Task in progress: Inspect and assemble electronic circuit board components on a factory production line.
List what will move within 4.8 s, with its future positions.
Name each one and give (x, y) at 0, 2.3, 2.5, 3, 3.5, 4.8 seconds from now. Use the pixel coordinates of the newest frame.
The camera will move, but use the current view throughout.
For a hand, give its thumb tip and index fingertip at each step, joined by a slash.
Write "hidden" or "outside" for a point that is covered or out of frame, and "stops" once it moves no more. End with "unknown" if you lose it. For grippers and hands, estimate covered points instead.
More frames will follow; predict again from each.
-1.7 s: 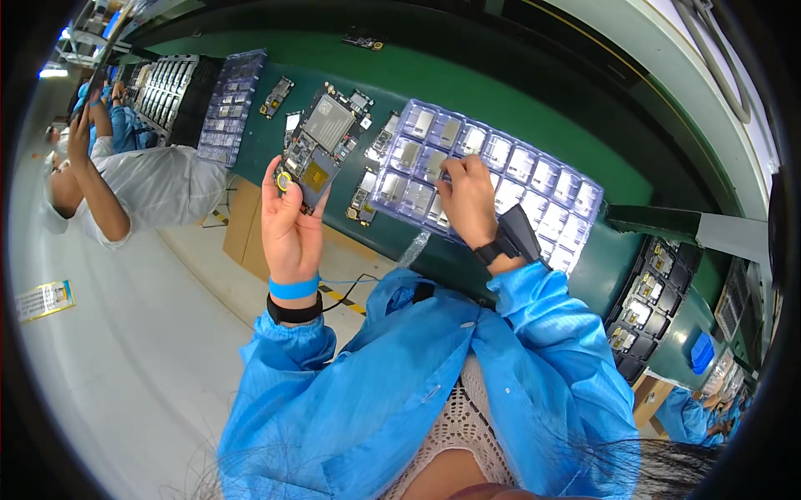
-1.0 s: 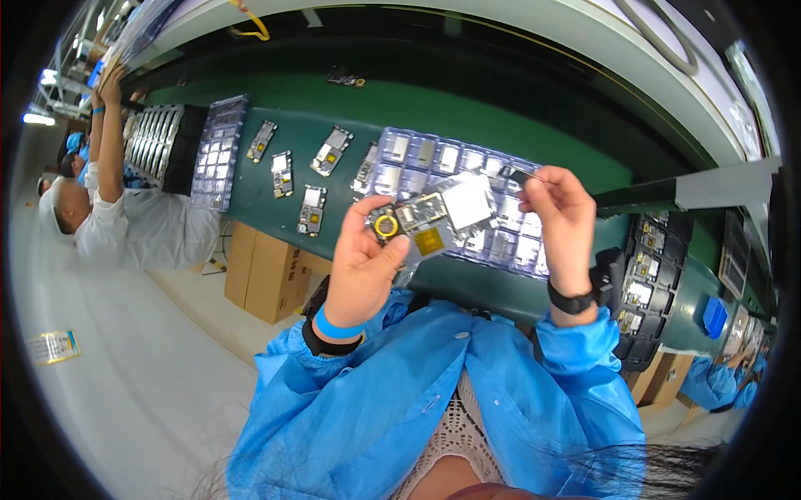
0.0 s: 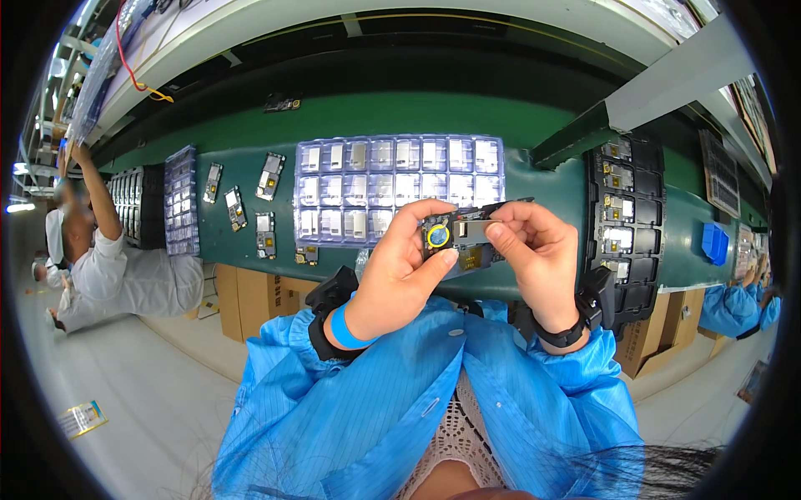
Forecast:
circuit board with yellow ring: (471, 236) (471, 229) (475, 229) (483, 220) (481, 226) (488, 212)
small metal shield cover: (477, 231) (480, 227) (479, 230) (477, 227) (474, 231) (478, 215)
left hand: (453, 260)/(452, 209) (464, 247)/(461, 207) (462, 238)/(456, 211) (458, 236)/(449, 211) (459, 237)/(451, 215) (457, 226)/(445, 203)
right hand: (492, 232)/(495, 223) (497, 225)/(500, 218) (494, 231)/(499, 222) (494, 231)/(508, 222) (491, 233)/(525, 207) (499, 232)/(507, 213)

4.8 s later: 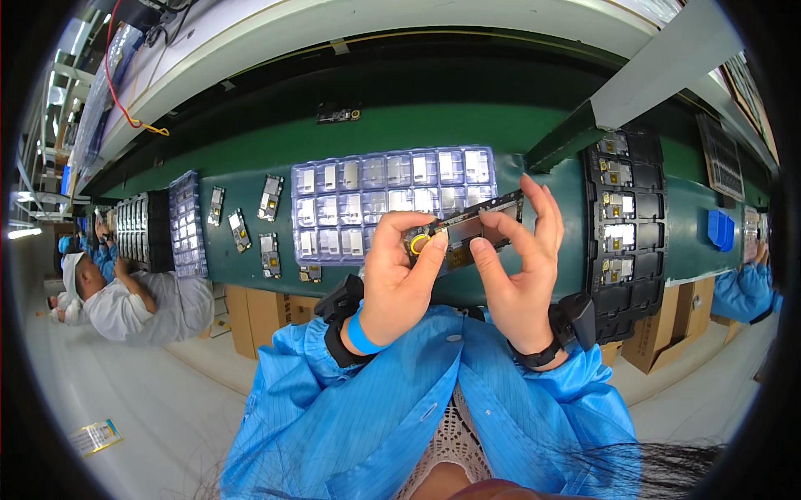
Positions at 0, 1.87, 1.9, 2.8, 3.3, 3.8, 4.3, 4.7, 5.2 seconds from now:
circuit board with yellow ring: (463, 232) (526, 260) (531, 259) (616, 305) (609, 302) (621, 287) stops
circuit board with yellow ring: (338, 114) (338, 114) (338, 114) (338, 114) (338, 114) (338, 114) (405, 119) (385, 138) (344, 179)
small metal shield cover: (462, 231) (513, 253) (517, 253) hidden hidden hidden hidden hidden hidden
left hand: (442, 244)/(428, 222) (506, 262)/(498, 233) (510, 261)/(502, 232) (555, 261)/(555, 240) (536, 251)/(535, 233) (456, 226)/(456, 213) (404, 254)/(396, 229) (407, 252)/(399, 228) (316, 215)/(318, 202)
right hand: (484, 247)/(491, 227) (533, 255)/(549, 240) (536, 254)/(550, 239) (627, 305)/(632, 298) (612, 304)/(624, 299) (582, 224)/(594, 217) (414, 118)/(421, 102) (419, 106)/(425, 91) (343, 195)/(343, 193)

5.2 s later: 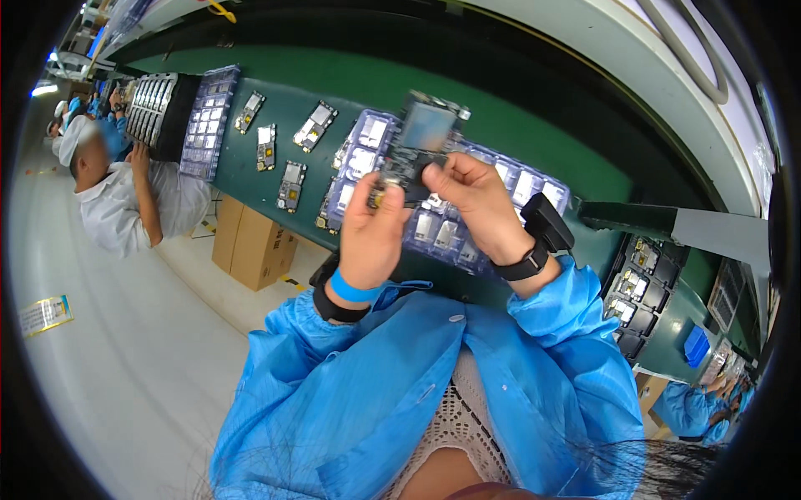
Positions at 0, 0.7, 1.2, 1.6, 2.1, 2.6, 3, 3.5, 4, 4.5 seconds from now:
circuit board with yellow ring: (417, 147) (284, 157) (438, 248) (478, 275) (487, 276) (486, 277) (488, 278) (492, 275) (497, 276) (506, 286)
small metal shield cover: hidden (411, 216) (463, 244) (486, 266) (492, 265) (492, 266) (492, 266) (492, 270) (493, 273) (495, 279)
left hand: (391, 189)/(395, 173) (239, 204)/(248, 179) (413, 253)/(429, 225) (453, 276)/(469, 246) (463, 277)/(478, 245) (465, 278)/(480, 246) (465, 280)/(478, 250) (474, 272)/(475, 258) (476, 275)/(476, 261) (476, 280)/(476, 267)
right hand: (429, 179)/(427, 175) (414, 238)/(416, 216) (482, 253)/(487, 242) (502, 271)/(505, 269) (512, 270)/(515, 267) (511, 270)/(517, 263) (512, 271)/(522, 266) (512, 275)/(523, 272) (514, 278)/(531, 278) (516, 280)/(561, 258)

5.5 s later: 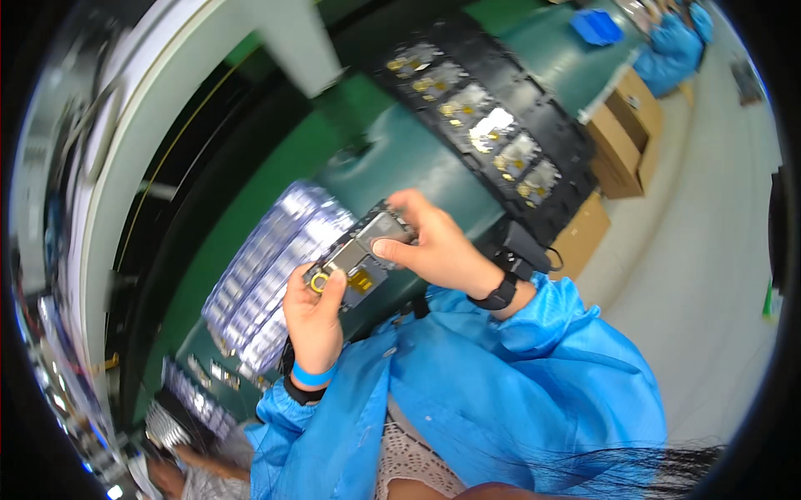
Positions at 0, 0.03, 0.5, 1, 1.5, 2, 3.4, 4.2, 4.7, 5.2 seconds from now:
circuit board with yellow ring: (360, 254) (371, 249) (580, 147) (566, 151) (567, 150) (569, 148) (559, 156) stops
circuit board with yellow ring: hidden hidden hidden hidden hidden hidden (258, 366) (193, 400) (215, 366) (233, 352)
small metal shield cover: hidden hidden hidden hidden hidden hidden hidden (212, 297) (247, 330) (264, 318)
left hand: (342, 281)/(331, 266) (350, 278)/(339, 260) (366, 254)/(358, 235) unknown
right hand: (383, 251)/(390, 210) (395, 245)/(398, 208) (590, 143)/(593, 132) (573, 145)/(572, 135) (571, 148)/(584, 143) (553, 149)/(572, 146) (263, 261)/(259, 253) (214, 294)/(213, 288) (249, 323)/(245, 310) (268, 311)/(265, 301)

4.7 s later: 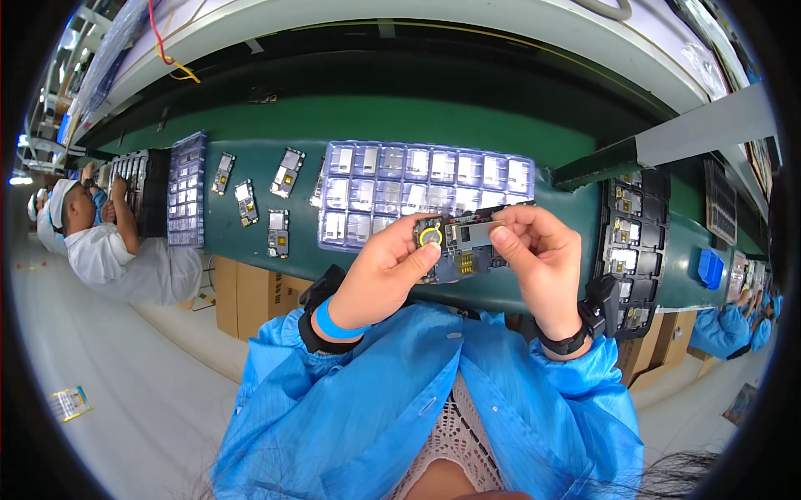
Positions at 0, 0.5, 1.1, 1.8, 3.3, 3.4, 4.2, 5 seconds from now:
circuit board with yellow ring: (466, 244) (493, 250) (493, 252) (497, 252) (498, 249) (499, 250) (497, 266) (565, 259)
small metal shield cover: (477, 234) (497, 241) (497, 244) (501, 244) (498, 251) (498, 251) (499, 260) (573, 256)
left hand: (438, 252)/(451, 223) (470, 261)/(479, 233) (472, 263)/(481, 235) (474, 264)/(485, 238) (481, 260)/(479, 245) (481, 260)/(479, 245) (486, 257)/(477, 252) (562, 261)/(559, 244)
right hand: (496, 234)/(497, 220) (515, 242)/(515, 231) (519, 242)/(518, 233) (522, 241)/(520, 234) (518, 251)/(540, 240) (517, 251)/(541, 239) (516, 260)/(536, 248) (599, 271)/(603, 256)

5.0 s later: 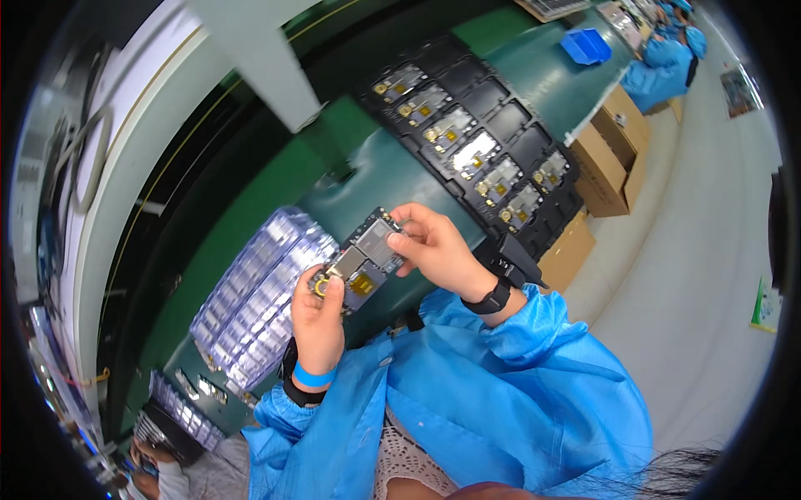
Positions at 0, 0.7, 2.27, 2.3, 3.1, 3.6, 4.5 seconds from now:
circuit board with yellow ring: (360, 260) (531, 152) (535, 159) (539, 160) hidden hidden hidden
circuit board with yellow ring: (144, 321) (144, 321) (144, 321) (144, 321) (144, 321) (184, 261) (154, 349)
right hand: (392, 241)/(392, 217) (546, 142)/(548, 133) (545, 156)/(548, 145) (552, 163)/(556, 152) (181, 251)/(180, 234) (214, 241)/(200, 225) (204, 327)/(208, 320)

